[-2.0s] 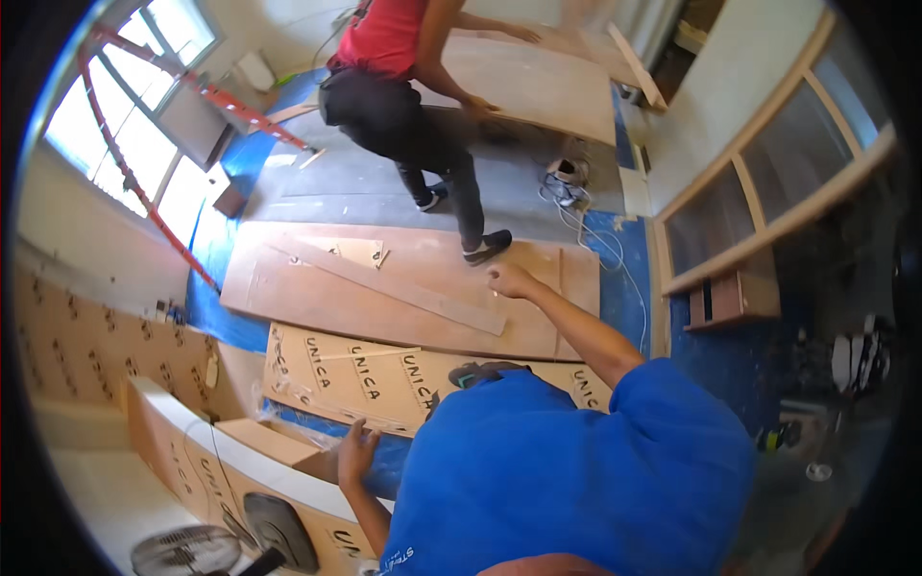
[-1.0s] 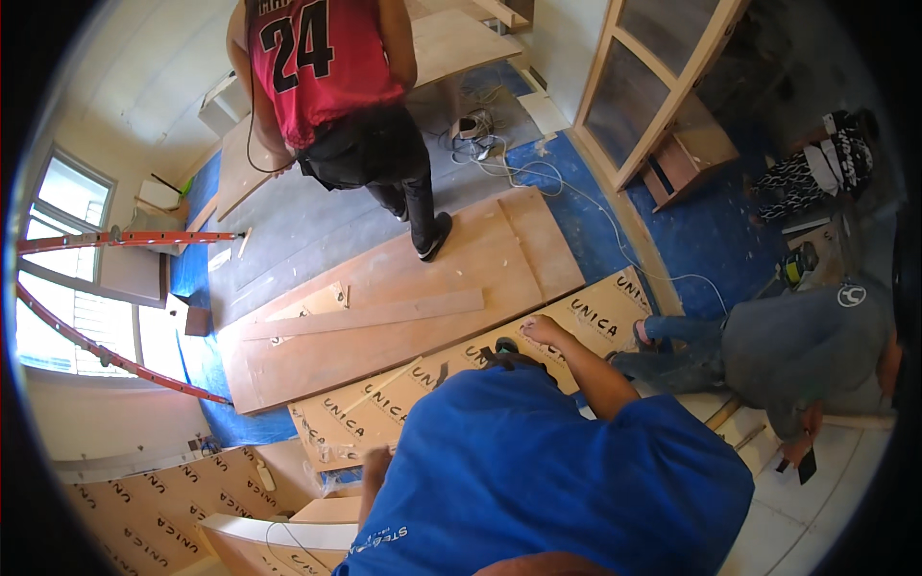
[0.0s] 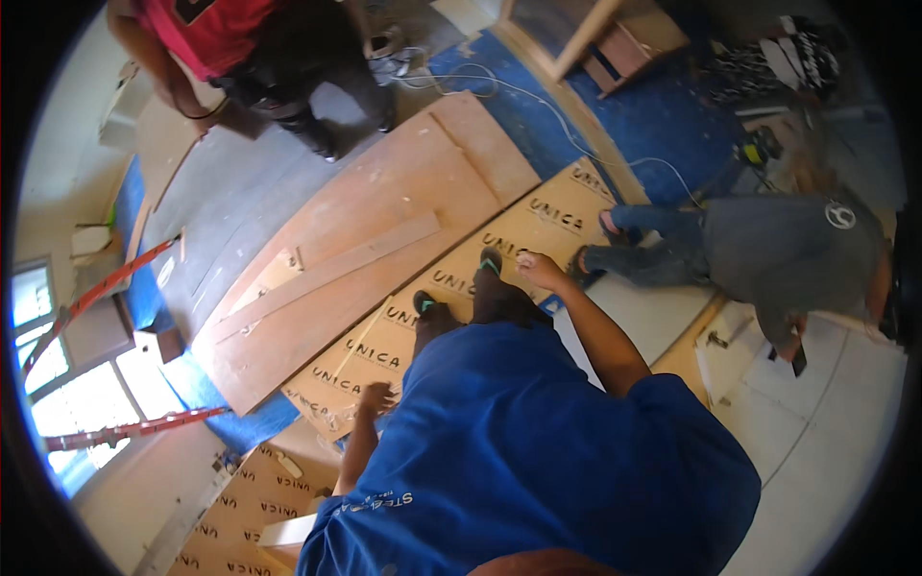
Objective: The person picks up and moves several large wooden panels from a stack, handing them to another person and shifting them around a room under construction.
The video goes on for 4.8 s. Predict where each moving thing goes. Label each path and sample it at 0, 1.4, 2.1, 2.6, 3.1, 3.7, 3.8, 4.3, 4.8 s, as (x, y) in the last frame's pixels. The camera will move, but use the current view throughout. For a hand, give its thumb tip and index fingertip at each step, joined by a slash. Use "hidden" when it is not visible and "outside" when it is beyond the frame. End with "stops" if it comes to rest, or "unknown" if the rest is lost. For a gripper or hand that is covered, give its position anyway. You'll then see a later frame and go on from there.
large plywood panel: outside outside outside outside outside outside outside outside (351, 0)
left hand: (392, 387)/(391, 385) (506, 104)/(503, 120) (542, 54)/(543, 61) (557, 35)/(557, 43) (542, 35)/(545, 41) (555, 56)/(557, 62) (555, 45)/(557, 51) (555, 42)/(555, 45) (548, 42)/(550, 43)
right hand: (523, 266)/(523, 263) (623, 127)/(623, 130) (528, 33)/(527, 36) outside/(501, 3) outside outside outside outside outside

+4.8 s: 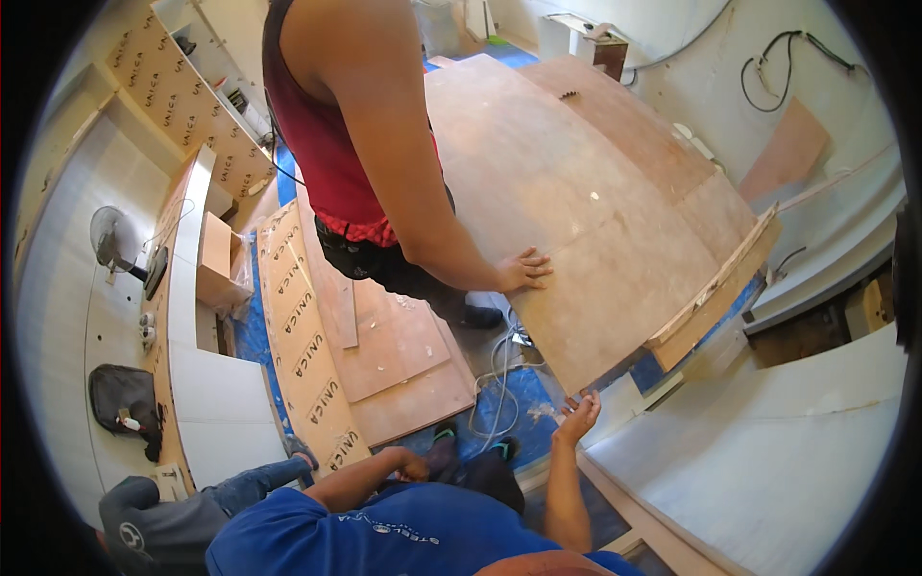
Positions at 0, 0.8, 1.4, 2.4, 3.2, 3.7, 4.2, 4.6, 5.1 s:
black plug with cord: hidden hidden hidden hidden (524, 372) (531, 371) (513, 348) stops
left hand: (417, 486)/(410, 486) (402, 460)/(387, 453) (511, 383)/(512, 375) (523, 374)/(525, 368) (519, 334)/(523, 335) (528, 371)/(536, 364) (512, 351)/(509, 345) stops
right hand: (587, 398)/(593, 390) (520, 444)/(523, 440) (520, 410)/(522, 409) (560, 377)/(568, 376) (511, 375)/(516, 363) (523, 376)/(531, 364) (542, 390)/(553, 383) (551, 407)/(562, 401) (554, 416)/(564, 411)

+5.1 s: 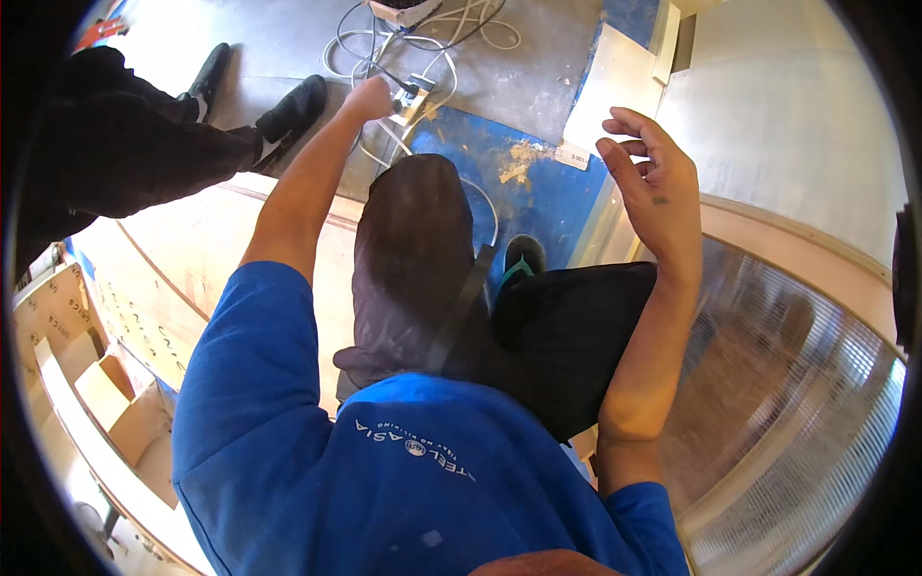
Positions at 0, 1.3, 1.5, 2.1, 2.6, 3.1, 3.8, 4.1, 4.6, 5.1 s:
black plug with cord: (395, 105) (403, 100) hidden hidden hidden hidden hidden (404, 113) (417, 113) hidden
left hand: (384, 111)/(378, 104) (398, 110)/(396, 107) (408, 108)/(406, 106) (401, 107)/(402, 105) (402, 109)/(396, 102) (398, 112)/(395, 105) (408, 103)/(409, 95) (407, 115)/(400, 109) (412, 117)/(409, 114) (377, 119)/(364, 113)
right hand: (605, 145)/(617, 114) (653, 146)/(657, 120) (656, 139)/(659, 118) (629, 136)/(628, 111) (623, 127)/(625, 104) (635, 113)/(632, 100) (464, 88)/(458, 72) (414, 111)/(411, 98) (428, 110)/(427, 103) (429, 122)/(428, 95)

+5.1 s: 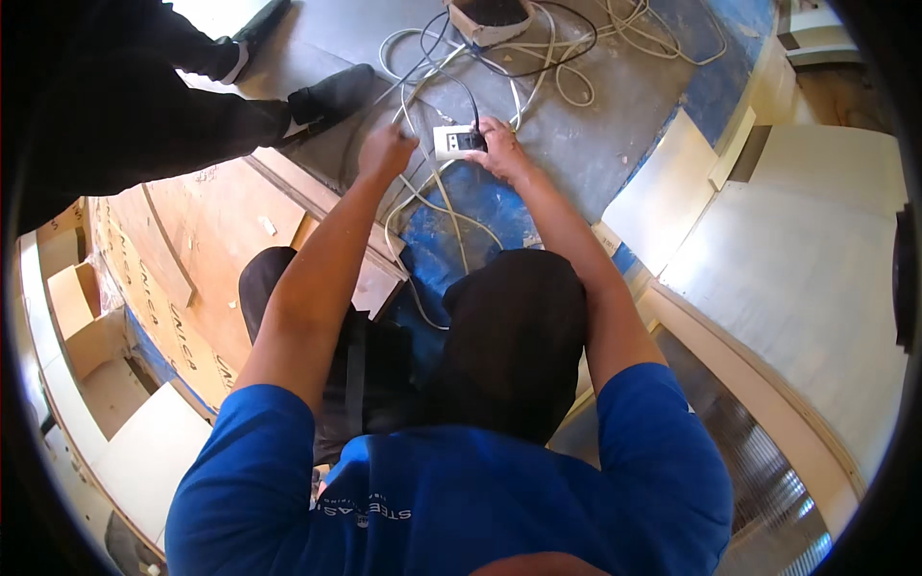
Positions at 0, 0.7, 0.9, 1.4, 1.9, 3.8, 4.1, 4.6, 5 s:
black plug with cord: hidden hidden hidden (405, 171) (409, 176) hidden (475, 137) (466, 137) (472, 133)
black plug with cord: (477, 138) (477, 138) (486, 132) (499, 11) hidden hidden hidden hidden hidden
left hand: (414, 137)/(403, 126) (494, 102)/(475, 106) (497, 129)/(477, 130) outside (412, 183)/(397, 182) (483, 152)/(475, 145) (474, 139)/(469, 134) (459, 143)/(455, 139) (474, 147)/(472, 141)

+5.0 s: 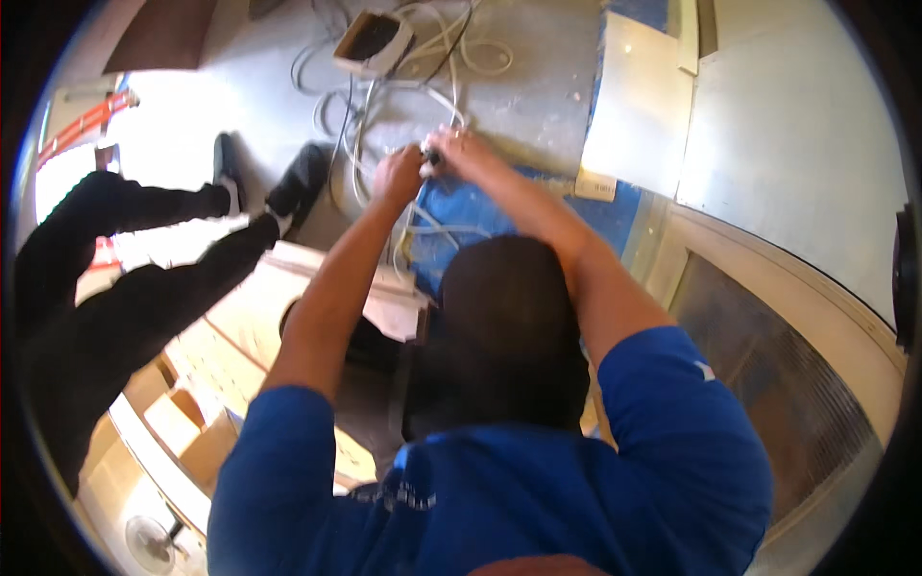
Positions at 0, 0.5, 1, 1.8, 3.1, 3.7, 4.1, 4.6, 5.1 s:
white power strip: (428, 158) (415, 160) (413, 162) (420, 160) (397, 186) stops
black plug with cord: (424, 154) (420, 164) (417, 166) (420, 163) (305, 251) hidden hidden hidden hidden
left hand: (431, 166)/(427, 161) (427, 164)/(408, 170) (426, 172)/(409, 183) (427, 164)/(408, 170) (396, 481)/(393, 466) (328, 548)/(322, 541) (271, 560)/(280, 555) outside outside
right hand: (442, 170)/(433, 146) (431, 178)/(429, 149) (429, 183)/(429, 148) (429, 179)/(431, 150) (550, 376)/(571, 353) (561, 558)/(590, 531) outside/(567, 553) (576, 566)/(606, 533) (581, 562)/(609, 527)

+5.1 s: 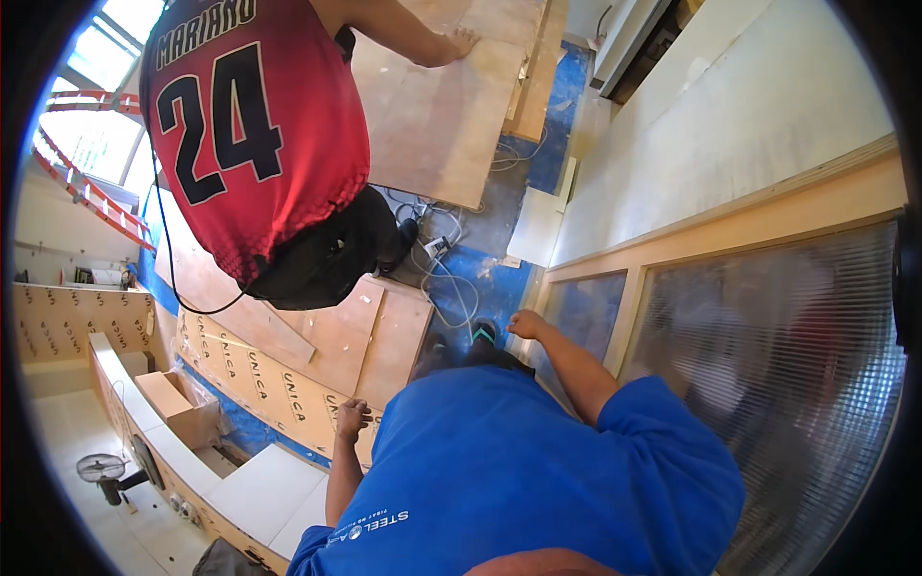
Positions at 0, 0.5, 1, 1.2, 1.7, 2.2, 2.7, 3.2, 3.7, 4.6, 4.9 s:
left hand: (364, 403)/(367, 405) (377, 416)/(381, 418) (396, 437)/(399, 439) (379, 423)/(384, 428) (385, 456)/(387, 457) (214, 430)/(220, 425) (108, 375)/(115, 371) (219, 403)/(222, 405) (134, 296)/(137, 300) (151, 164)/(155, 168) (195, 99)/(200, 101)
right hand: (505, 331)/(512, 326) (513, 339)/(520, 336) (506, 319)/(513, 313) (507, 322)/(515, 323) (486, 348)/(491, 346) (442, 355)/(451, 351) (310, 337)/(319, 332) (289, 319)/(300, 315) (241, 314)/(246, 318) (194, 182)/(202, 184) (203, 151)/(216, 159)

